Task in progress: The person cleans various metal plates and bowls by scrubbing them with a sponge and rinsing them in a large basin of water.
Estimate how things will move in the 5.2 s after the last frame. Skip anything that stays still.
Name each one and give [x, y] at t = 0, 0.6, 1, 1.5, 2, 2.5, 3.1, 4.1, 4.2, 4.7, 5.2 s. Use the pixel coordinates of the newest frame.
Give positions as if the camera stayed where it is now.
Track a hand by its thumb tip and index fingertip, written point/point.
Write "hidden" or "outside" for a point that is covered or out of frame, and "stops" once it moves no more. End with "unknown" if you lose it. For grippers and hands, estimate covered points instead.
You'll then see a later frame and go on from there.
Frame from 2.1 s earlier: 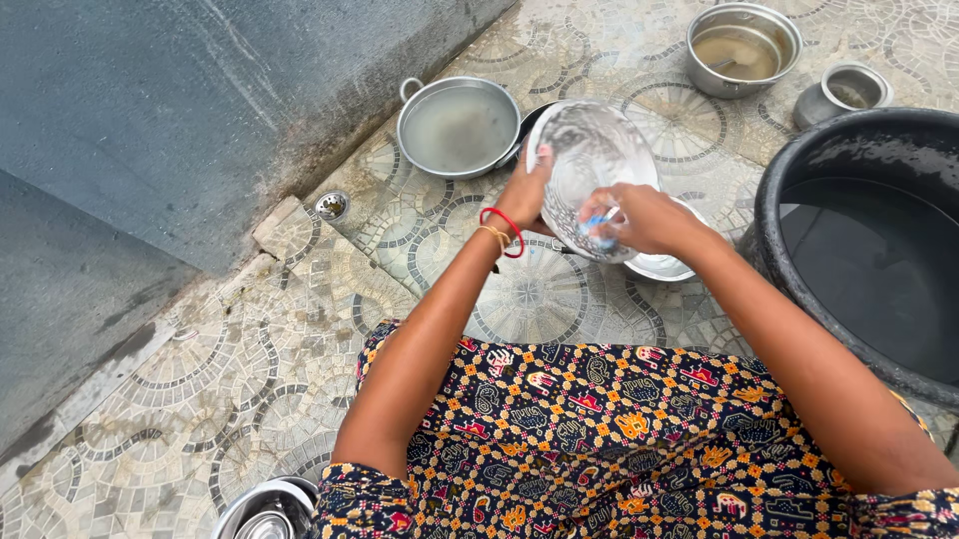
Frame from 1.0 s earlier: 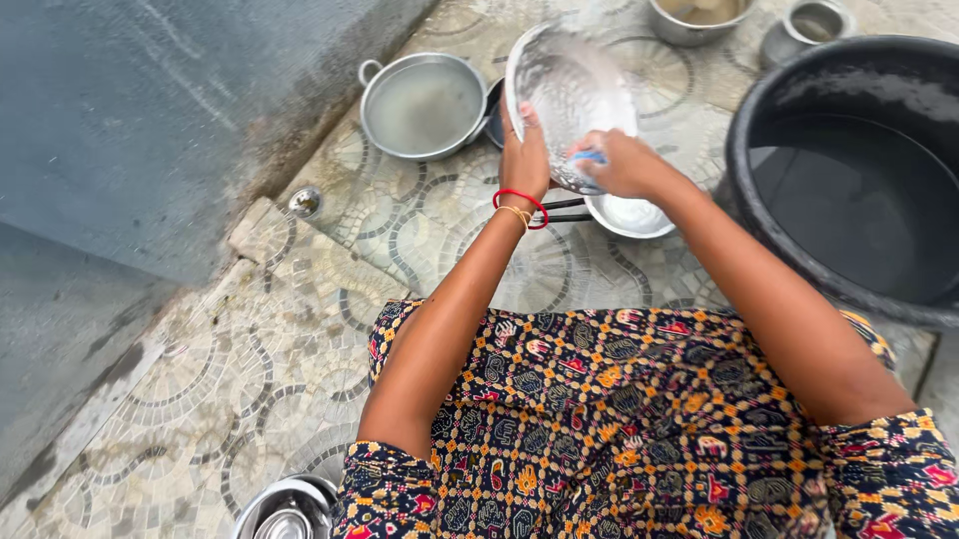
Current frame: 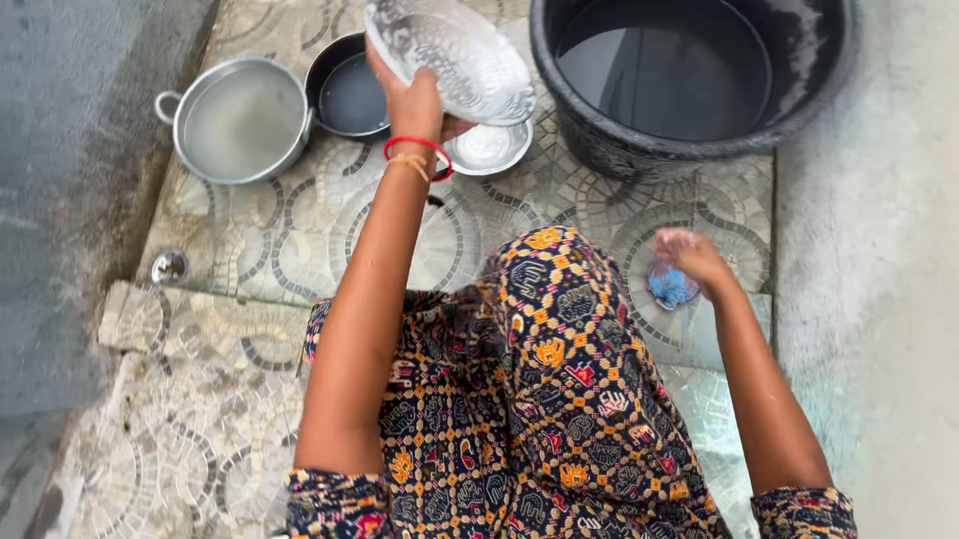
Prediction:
shallow steel plate: [453, 57] [441, 22] [444, 60] [483, 94] [468, 133] [499, 107] [463, 51] [428, 78] [438, 72] [436, 76] [436, 81]
left hand: [426, 75]/[368, 29] [418, 30]/outside [414, 43]/[401, 5] [460, 74]/[450, 57] [428, 104]/[421, 97] [462, 78]/[454, 62] [419, 58]/[406, 42] [444, 121]/[468, 122] [457, 122]/[477, 122] [452, 110]/[468, 90] [465, 103]/[471, 84]
right hand: [666, 235]/[654, 234] [567, 109]/[554, 105] [690, 113]/[690, 124] [454, 31]/[445, 40] [665, 136]/[660, 143] [507, 24]/[489, 25] [606, 77]/[588, 99] [597, 59]/[586, 84] [531, 38]/[518, 62] [620, 40]/[622, 43] [524, 40]/[509, 52]

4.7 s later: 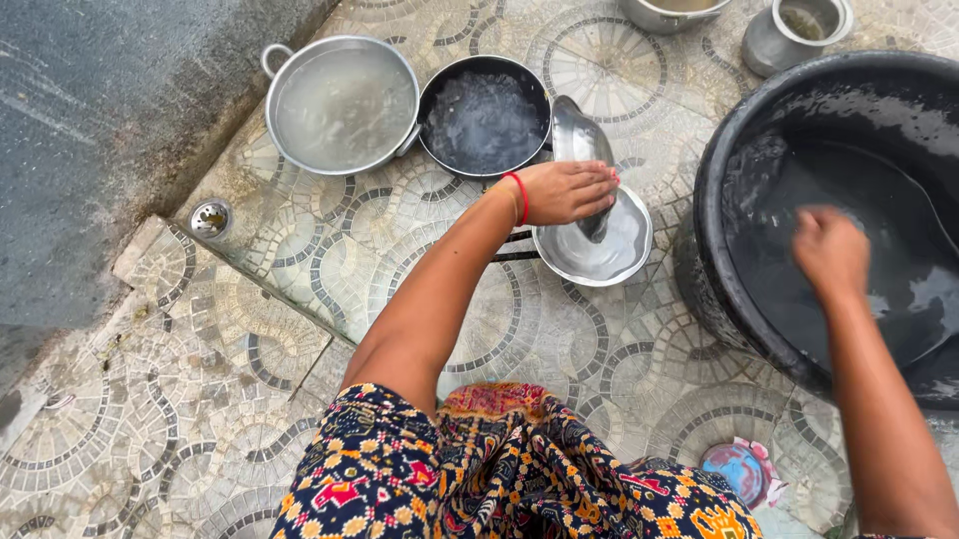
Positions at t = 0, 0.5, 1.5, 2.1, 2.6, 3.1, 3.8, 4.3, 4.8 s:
shallow steel plate: [583, 162] [579, 162] [552, 116] [538, 127] [540, 132] [521, 131] [553, 143] [627, 215] [624, 203]
left hand: [582, 204]/[610, 193] [599, 201]/[615, 183] [516, 115]/[529, 133] [465, 104]/[482, 86] [474, 109]/[472, 79] [451, 102]/[465, 102] [465, 115]/[483, 125] [609, 203]/[602, 179] [608, 218]/[599, 218]
right hand: [804, 213]/[803, 214] [709, 185]/[682, 188] [576, 226]/[546, 198] [578, 223]/[548, 171] [565, 249]/[537, 200] [545, 266]/[522, 215] [625, 183]/[616, 177] [537, 157]/[550, 155] [656, 44]/[632, 97]

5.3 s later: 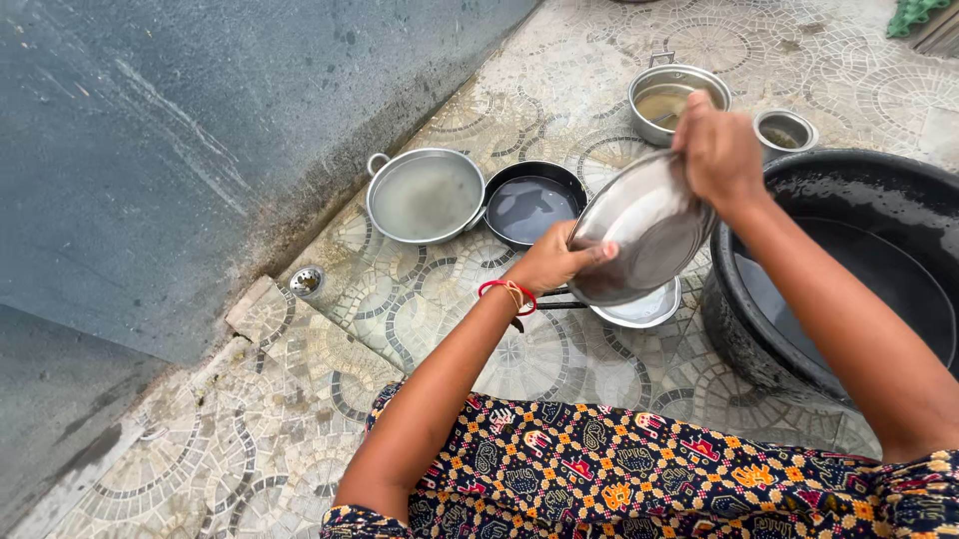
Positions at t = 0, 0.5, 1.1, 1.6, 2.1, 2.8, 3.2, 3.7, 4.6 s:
shallow steel plate: [641, 228] [574, 166] [590, 219] [592, 225] [574, 209] [572, 223] [508, 192] [546, 197] [622, 251]
left hand: [609, 248]/[612, 246] [474, 155]/[510, 185] [508, 175]/[541, 189] [508, 177]/[544, 189] [489, 191]/[521, 196] [478, 183]/[506, 178] [440, 178]/[475, 169] [467, 175]/[500, 172] [597, 261]/[598, 232]
right hand: [697, 95]/[674, 146] [655, 151]/[661, 108] [613, 157]/[600, 137] [583, 146]/[559, 141] [524, 238]/[506, 206] [514, 215]/[495, 187] [551, 209]/[540, 170] [611, 158]/[592, 138] [525, 190]/[549, 202]

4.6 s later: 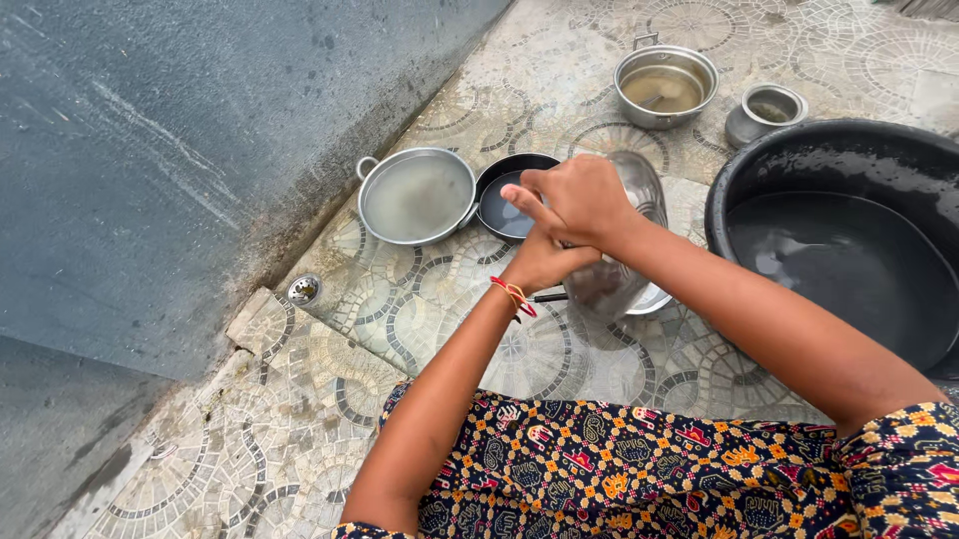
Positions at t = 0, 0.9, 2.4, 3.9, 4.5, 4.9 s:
shallow steel plate: [617, 240] [610, 198] [561, 193] [550, 198] [580, 226] [563, 200]
left hand: [593, 251]/[593, 221] [596, 232]/[597, 226] [478, 165]/[512, 168] [467, 173]/[504, 190] [494, 178]/[533, 180] [477, 178]/[513, 174]
right hand: [513, 185]/[540, 195] [669, 77]/[651, 117] [613, 146]/[608, 120] [583, 150]/[568, 129] [564, 158]/[549, 150] [526, 229]/[520, 174]

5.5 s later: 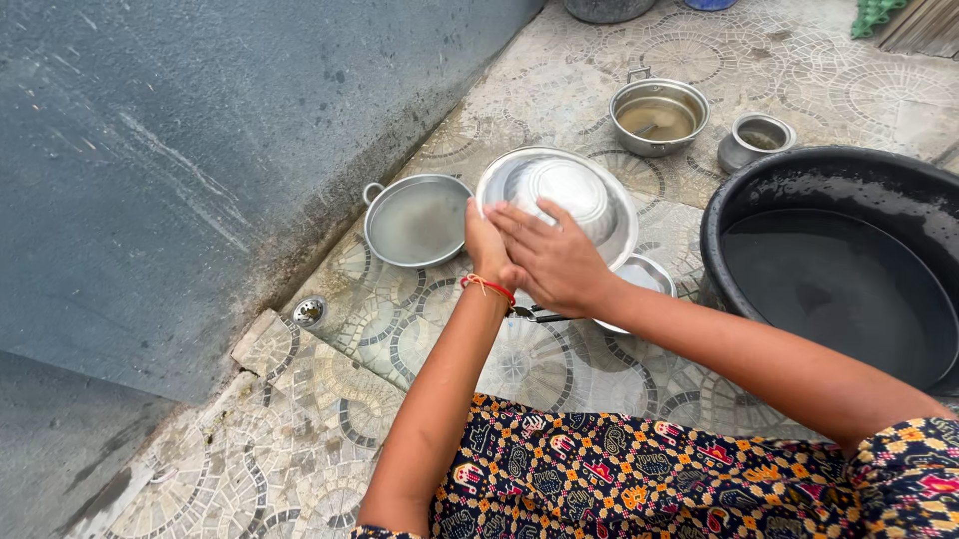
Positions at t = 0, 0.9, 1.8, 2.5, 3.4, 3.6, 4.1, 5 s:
shallow steel plate: [557, 210] [605, 195] [589, 249] [588, 268] [590, 242] [562, 218] [532, 200] [584, 230]
left hand: [460, 199]/[494, 188] [513, 197]/[561, 243] [562, 256]/[562, 220] [588, 289]/[618, 275] [549, 240]/[554, 247] [557, 222]/[570, 236] [536, 218]/[553, 215] [526, 213]/[563, 223]
right hand: [506, 272]/[501, 234] [719, 140]/[684, 153] [740, 296]/[726, 322] [800, 280]/[802, 285] [635, 282]/[624, 267] [603, 252]/[591, 241] [595, 234]/[578, 231] [609, 241]/[589, 204]

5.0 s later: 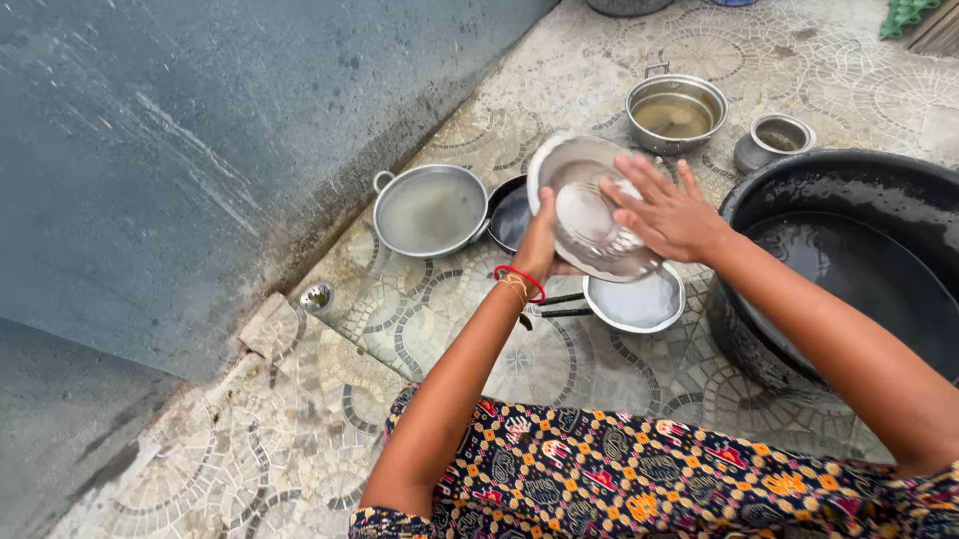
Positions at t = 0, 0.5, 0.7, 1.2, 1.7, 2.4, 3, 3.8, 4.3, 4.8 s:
shallow steel plate: [596, 207] [567, 225] [621, 233] [612, 239] [639, 215] [620, 236] [636, 244] [598, 201] [593, 198] [602, 193]
left hand: [540, 187]/[575, 201] [512, 190]/[528, 209] [559, 196]/[571, 221] [569, 219]/[558, 217] [626, 256]/[621, 250] [626, 239]/[621, 229] [631, 235]/[624, 234] [520, 184]/[545, 200] [519, 174]/[554, 185] [508, 177]/[542, 181]
right hand: [620, 218]/[603, 180] [604, 244]/[584, 219] [563, 218]/[578, 167] [601, 200]/[635, 196] [700, 86]/[674, 146] [591, 162]/[588, 170] [583, 209]/[606, 197] [588, 231]/[597, 187] [623, 201]/[629, 155] [685, 152]/[671, 168]

